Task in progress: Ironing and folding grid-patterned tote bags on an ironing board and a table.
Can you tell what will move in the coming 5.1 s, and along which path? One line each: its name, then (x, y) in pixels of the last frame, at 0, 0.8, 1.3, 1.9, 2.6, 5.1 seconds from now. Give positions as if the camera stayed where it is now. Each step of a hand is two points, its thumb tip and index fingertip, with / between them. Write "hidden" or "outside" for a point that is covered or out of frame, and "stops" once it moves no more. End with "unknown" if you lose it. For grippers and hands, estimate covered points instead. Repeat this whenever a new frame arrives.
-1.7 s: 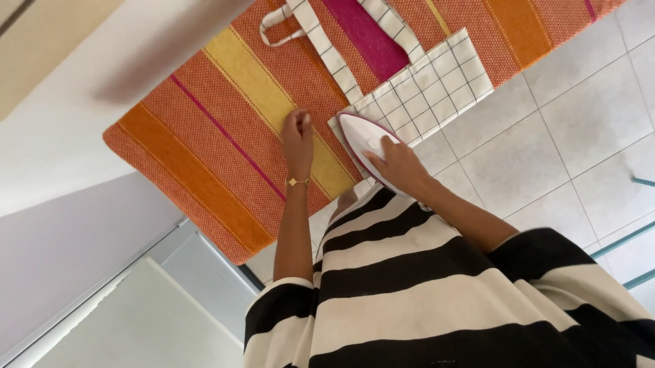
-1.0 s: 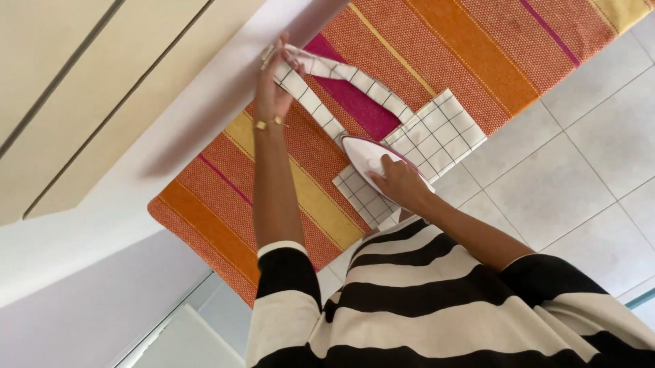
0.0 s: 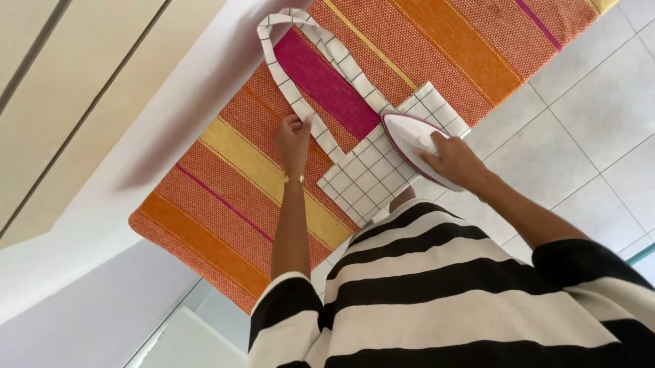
white and pink iron: (420, 146) (452, 118) (496, 34) (494, 32) (491, 32) hidden
grid-patterned tote bag: (381, 164) (383, 168) (392, 154) (392, 154) (392, 154) (572, 273)
left hand: (311, 120)/(298, 118) (306, 121)/(304, 121) (309, 195)/(307, 190) (324, 208)/(320, 204) (329, 208)/(326, 203) (484, 164)/(509, 118)
right hand: (417, 151)/(428, 146) (447, 119)/(464, 113) (501, 17)/(534, 9) (495, 32)/(515, 2) (490, 36)/(514, 14) outside

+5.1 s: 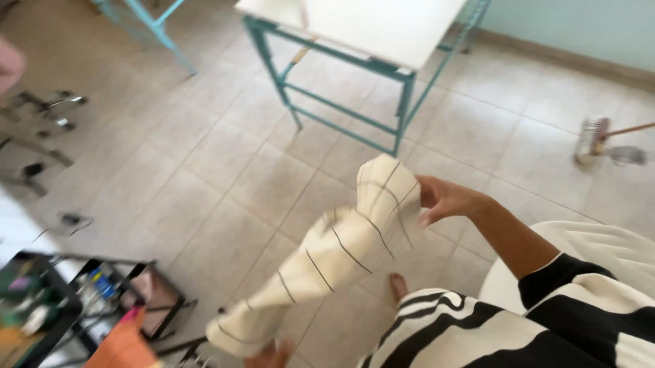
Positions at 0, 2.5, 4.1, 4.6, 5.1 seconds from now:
grid-patterned tote bag: (327, 256) outside outside outside outside
left hand: (293, 298)/(264, 286) outside outside outside outside
right hand: (406, 221)/(382, 189) outside outside outside outside

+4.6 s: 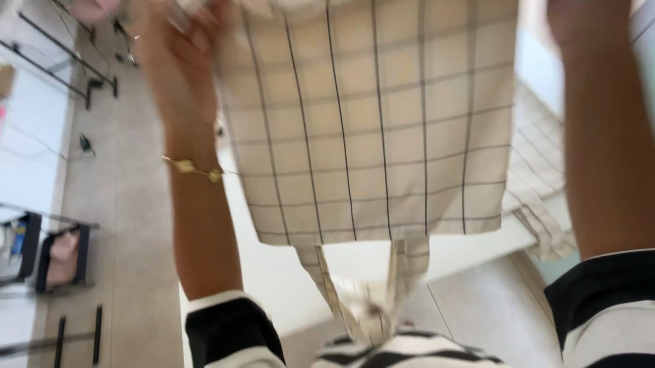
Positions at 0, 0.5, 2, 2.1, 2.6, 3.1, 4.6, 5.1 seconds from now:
grid-patterned tote bag: (368, 123) (307, 16) (355, 189) stops
grid-patterned tote bag: (534, 148) (534, 148) (507, 82) (506, 77) (519, 77) (514, 117) (479, 29) (427, 106)
left hand: (160, 1)/(175, 35) (181, 24)/(186, 30) (464, 138)/(451, 118) (478, 154)/(457, 136) (560, 176)/(551, 165) (531, 198)/(522, 171) (428, 71)/(433, 68) (485, 197)/(460, 200)
right hand: outside outside (504, 128)/(509, 108) (499, 104)/(499, 89) (455, 127)/(437, 117) (527, 141)/(514, 133) (540, 35)/(531, 36) (581, 183)/(610, 181)

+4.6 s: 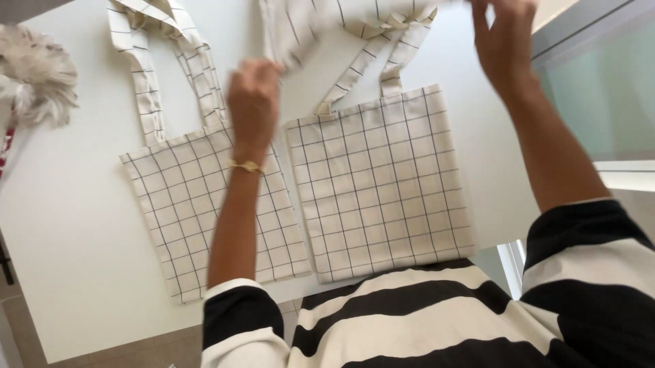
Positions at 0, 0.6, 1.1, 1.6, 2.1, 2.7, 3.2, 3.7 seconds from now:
grid-patterned tote bag: (343, 18) (278, 128) stops
grid-patterned tote bag: (379, 184) (378, 194) (333, 268) (221, 236) (186, 225) (156, 247) (165, 231) (178, 236)
left hand: (271, 77)/(279, 72) (336, 258)/(314, 252) (58, 277)/(37, 249) unknown
right hand: (461, 20)/(448, 20) (456, 237)/(483, 244) unknown

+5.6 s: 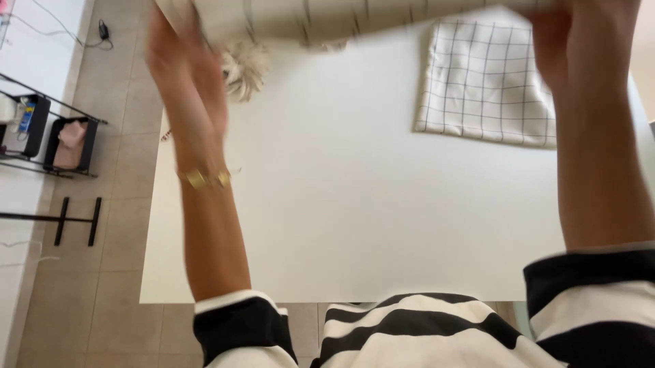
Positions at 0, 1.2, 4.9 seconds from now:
grid-patterned tote bag: (358, 18) (390, 175) outside
left hand: (166, 33)/outside (337, 237)/(343, 231) unknown

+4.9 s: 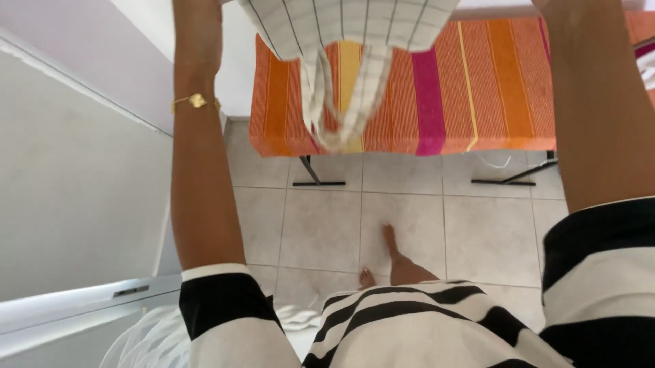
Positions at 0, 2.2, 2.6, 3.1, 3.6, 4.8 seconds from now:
grid-patterned tote bag: (348, 22) (280, 23) (374, 90) (366, 78) (368, 68) (371, 78)
right hand: (539, 5)/outside outside (427, 67)/(429, 70) (404, 131)/(405, 132) (420, 118)/(422, 126) (420, 133)/(440, 130)

